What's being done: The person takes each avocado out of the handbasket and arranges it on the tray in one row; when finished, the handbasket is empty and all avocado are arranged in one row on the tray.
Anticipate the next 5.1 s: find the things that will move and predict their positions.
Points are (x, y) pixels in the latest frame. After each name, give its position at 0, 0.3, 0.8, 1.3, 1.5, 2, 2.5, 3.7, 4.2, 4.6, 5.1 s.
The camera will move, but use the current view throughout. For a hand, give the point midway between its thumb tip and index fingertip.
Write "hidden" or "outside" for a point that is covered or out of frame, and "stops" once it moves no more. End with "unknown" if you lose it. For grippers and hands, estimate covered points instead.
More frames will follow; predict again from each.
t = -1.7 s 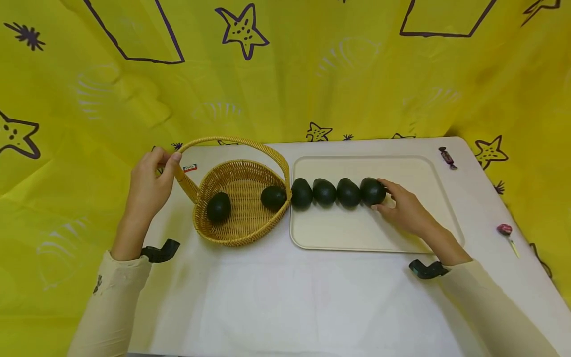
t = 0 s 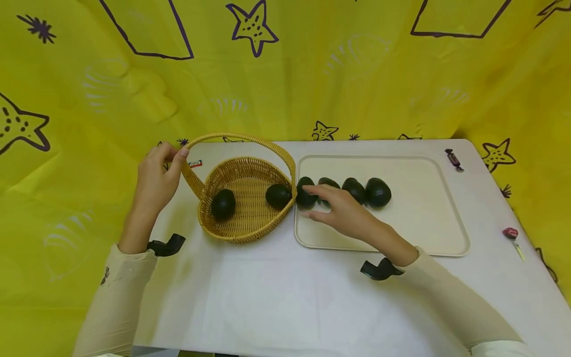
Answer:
dark green avocado: (223, 205) (223, 205) (223, 205) (220, 205) (220, 205) (222, 200) (222, 200) (226, 194) (234, 196) (230, 193) (225, 188)
right hand: (308, 202) (273, 211) (233, 204) (227, 211) (227, 213) (231, 207) (232, 206) (231, 199) (237, 196) (231, 192) (228, 187)

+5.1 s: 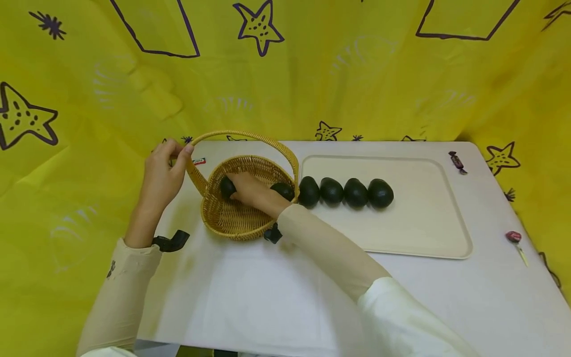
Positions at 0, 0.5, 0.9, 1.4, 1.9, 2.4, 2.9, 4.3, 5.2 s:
dark green avocado: (228, 186) (223, 188) (236, 197) (276, 221) (353, 197) (403, 184) (408, 189) (405, 192) (407, 194)
right hand: (231, 186) (225, 187) (239, 198) (285, 222) (364, 199) (413, 187) (418, 190) (413, 193) (415, 194)

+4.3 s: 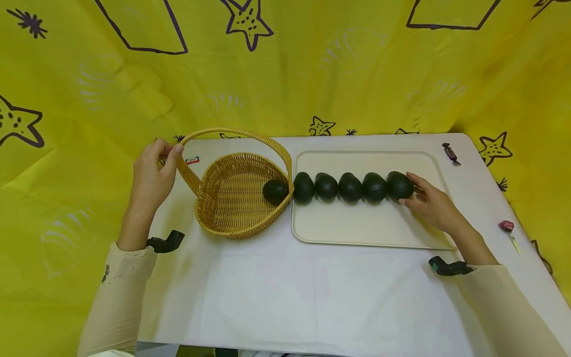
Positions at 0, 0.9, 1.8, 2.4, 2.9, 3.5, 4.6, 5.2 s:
dark green avocado: (276, 191) (276, 191) (276, 191) (276, 191) (276, 191) (278, 188) (245, 197) (252, 196)
right hand: (408, 187) (409, 188) (332, 192) (267, 201) (263, 198) (263, 196) (243, 198) (251, 196)

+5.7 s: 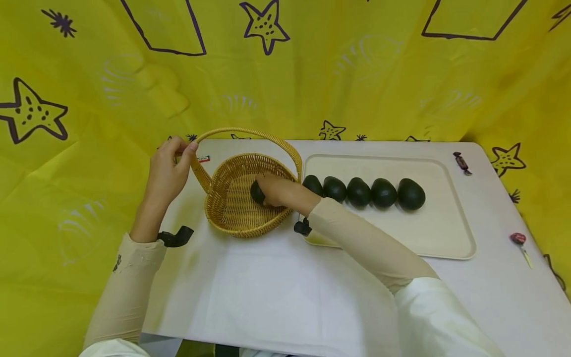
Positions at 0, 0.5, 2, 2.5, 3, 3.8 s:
dark green avocado: (260, 191) (259, 190) (292, 197) (377, 198) (444, 189) (442, 194)
right hand: (263, 190) (260, 191) (301, 202) (387, 204) (453, 193) (451, 193)

